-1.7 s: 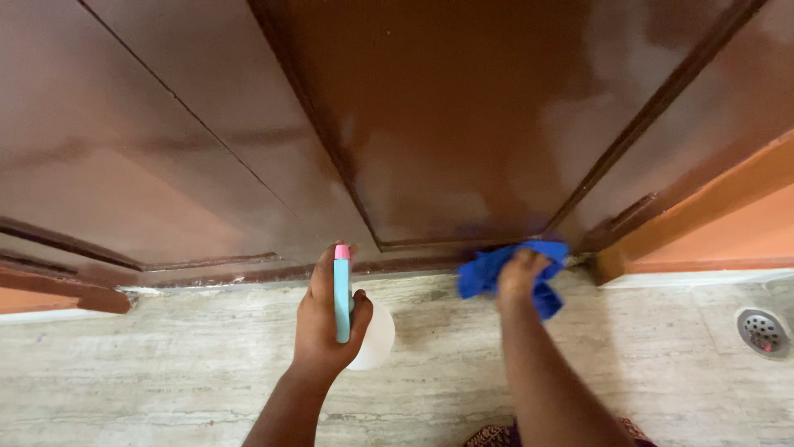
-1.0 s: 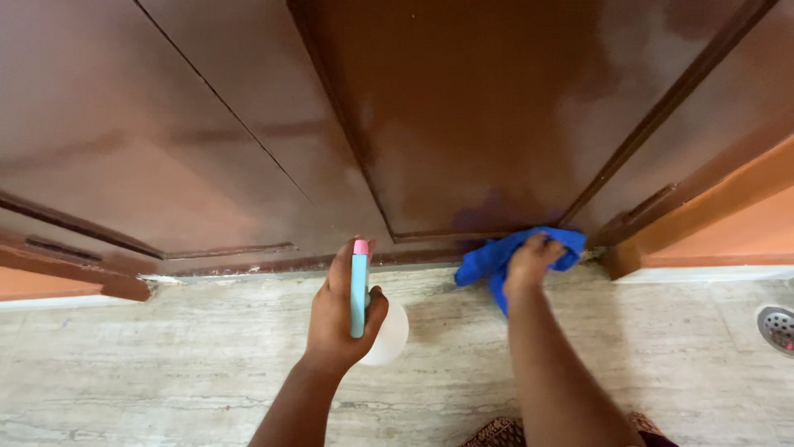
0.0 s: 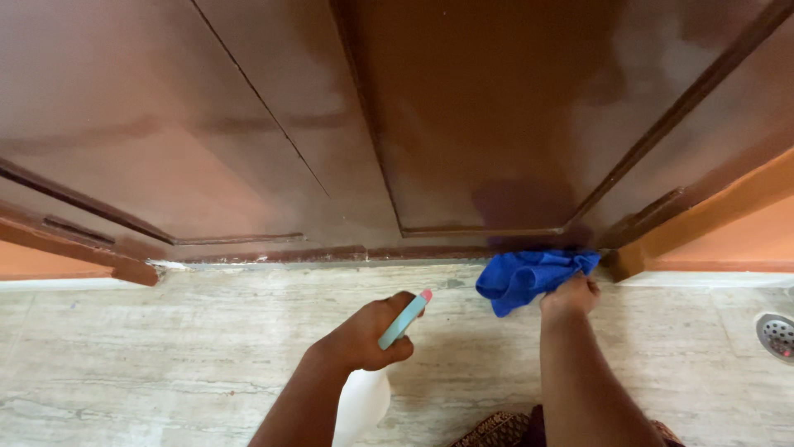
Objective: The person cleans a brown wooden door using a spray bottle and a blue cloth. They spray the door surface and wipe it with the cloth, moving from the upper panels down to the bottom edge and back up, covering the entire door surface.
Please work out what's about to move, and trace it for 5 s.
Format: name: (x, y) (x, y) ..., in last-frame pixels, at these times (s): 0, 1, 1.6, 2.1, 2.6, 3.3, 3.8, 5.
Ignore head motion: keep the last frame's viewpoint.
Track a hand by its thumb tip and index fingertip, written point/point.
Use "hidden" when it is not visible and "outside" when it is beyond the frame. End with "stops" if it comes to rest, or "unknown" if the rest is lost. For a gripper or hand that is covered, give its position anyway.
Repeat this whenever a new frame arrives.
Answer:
white spray bottle with blue and pink head: (381, 354) (377, 323) (357, 321) (337, 299) (330, 295) (330, 296) (327, 299) (310, 320)
blue cloth: (530, 277) (435, 265) (471, 259) (453, 269) (452, 263) (396, 290) (371, 170) (434, 241)
left hand: (404, 345)/(418, 316) (390, 301)/(372, 269) (370, 294)/(342, 258) (339, 273)/(310, 246) (332, 269)/(301, 240) (331, 269)/(304, 250) (329, 275)/(291, 245) (312, 295)/(276, 260)
right hand: (581, 260)/(584, 260) (437, 258)/(459, 237) (482, 242)/(511, 228) (465, 254)/(488, 234) (462, 247)/(498, 233) (392, 274)/(394, 259) (376, 181)/(372, 149) (435, 259)/(403, 246)

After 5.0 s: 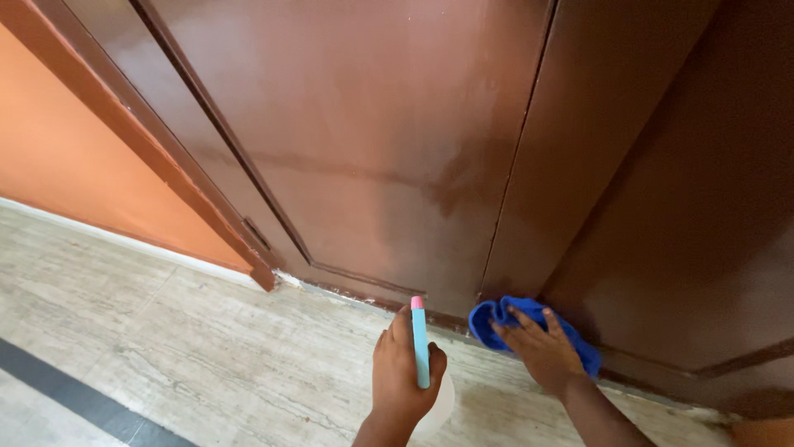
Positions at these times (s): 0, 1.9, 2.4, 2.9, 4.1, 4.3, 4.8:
white spray bottle with blue and pink head: (426, 372) (347, 282) (299, 179) (298, 79) (256, 13) (230, 6) outside
blue cloth: (531, 330) hidden hidden hidden outside outside outside
left hand: (432, 349)/(412, 306) (375, 282)/(360, 202) (317, 165)/(319, 92) (322, 31)/outside outside outside outside

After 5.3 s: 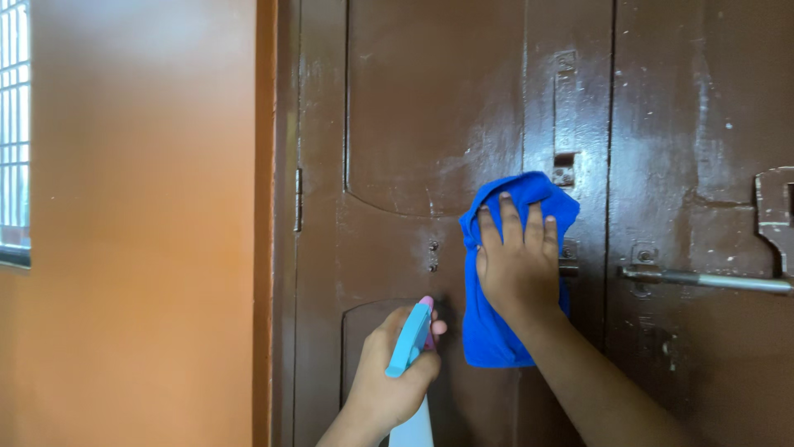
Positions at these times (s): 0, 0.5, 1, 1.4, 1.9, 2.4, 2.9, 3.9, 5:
white spray bottle with blue and pink head: (407, 375) (408, 399) (386, 407) (383, 428) (417, 439) outside (393, 436) outside outside
blue cloth: (515, 267) (508, 362) (514, 315) (493, 358) (610, 394) outside (531, 409) (481, 396) (380, 368)
left hand: (427, 356)/(432, 316) (430, 360)/(433, 324) (407, 372)/(411, 331) (403, 401)/(406, 359) (434, 440)/(443, 391) (441, 432)/(442, 389) (412, 412)/(420, 371) outside/(339, 435) outside
right hand: (477, 253)/(482, 211) (464, 354)/(453, 332) (474, 300)/(475, 261) (445, 352)/(435, 320) (566, 379)/(570, 345) outside/(470, 412) (483, 399)/(478, 360) (447, 370)/(464, 330) (350, 364)/(345, 324)

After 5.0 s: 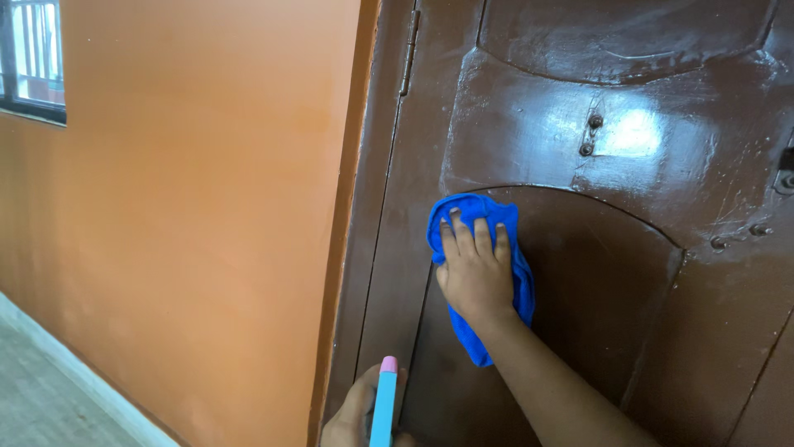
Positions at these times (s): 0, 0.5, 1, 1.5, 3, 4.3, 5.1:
blue cloth: (480, 271) (479, 264) (528, 257) (476, 273) (579, 271) (478, 299) (540, 258)
left hand: (398, 425)/(387, 363) (392, 426)/(391, 358) (385, 421)/(380, 356) (386, 428)/(383, 363) (396, 421)/(394, 366) (401, 423)/(402, 356) (392, 418)/(395, 345)
right hand: (445, 264)/(444, 223) (447, 270)/(439, 231) (484, 242)/(504, 201) (445, 266)/(452, 225) (539, 248)/(589, 216) (455, 313)/(439, 276) (502, 253)/(514, 205)

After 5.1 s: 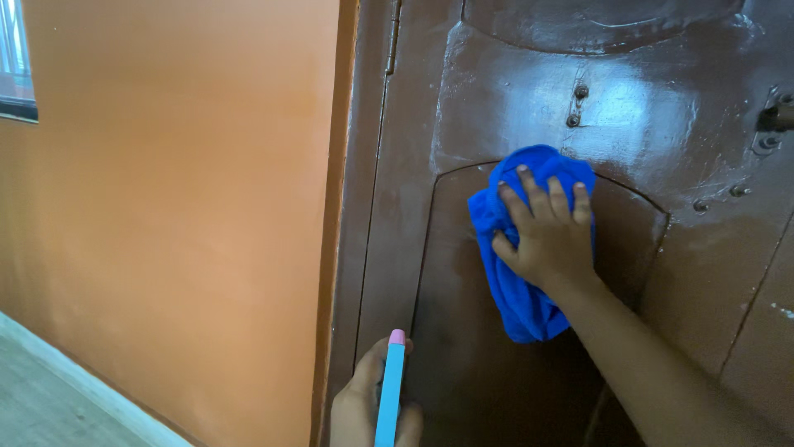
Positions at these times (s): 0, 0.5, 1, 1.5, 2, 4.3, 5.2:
white spray bottle with blue and pink head: (390, 402) (363, 419) (305, 424) (292, 422) (291, 419) (295, 421) (287, 421)
blue cloth: (533, 236) (521, 235) (469, 328) (567, 268) (527, 291) (445, 183) (462, 174)
left hand: (395, 404)/(394, 332) (372, 396)/(364, 336) (315, 383)/(293, 338) (297, 377)/(280, 337) (292, 380)/(278, 336) (300, 379)/(284, 337) (294, 379)/(277, 340)
right hand: (495, 233)/(506, 184) (485, 227)/(483, 187) (439, 331)/(424, 291) (553, 270)/(553, 230) (494, 277)/(492, 242) (390, 178)/(390, 133) (427, 163)/(418, 140)

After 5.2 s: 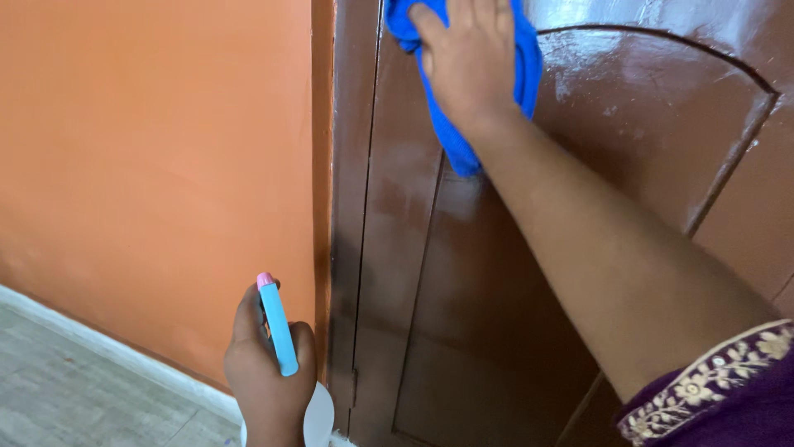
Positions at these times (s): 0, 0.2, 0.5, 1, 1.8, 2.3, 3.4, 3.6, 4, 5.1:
white spray bottle with blue and pink head: (288, 368) (288, 368) (283, 365) (284, 362) (330, 363) (292, 355) (271, 368) (268, 366) (269, 367) (272, 373)
blue cloth: (469, 65) (428, 101) (414, 176) (478, 131) (426, 235) (425, 169) (398, 238) (403, 218) (418, 122) (359, 125)
left hand: (290, 323)/(262, 283) (289, 322)/(261, 281) (282, 319)/(258, 274) (281, 313)/(256, 270) (332, 320)/(312, 273) (302, 310)/(265, 268) (275, 320)/(235, 280) (274, 321)/(236, 279) (277, 323)/(234, 281) (281, 322)/(244, 277)
right hand: (424, 52)/(412, 18) (387, 129)/(378, 90) (394, 204)/(375, 177) (419, 135)/(412, 96) (410, 253)/(388, 246) (394, 187)/(379, 173) (379, 261)/(358, 245) (384, 239)/(362, 230) (382, 137)/(360, 120) (330, 141)/(294, 123)

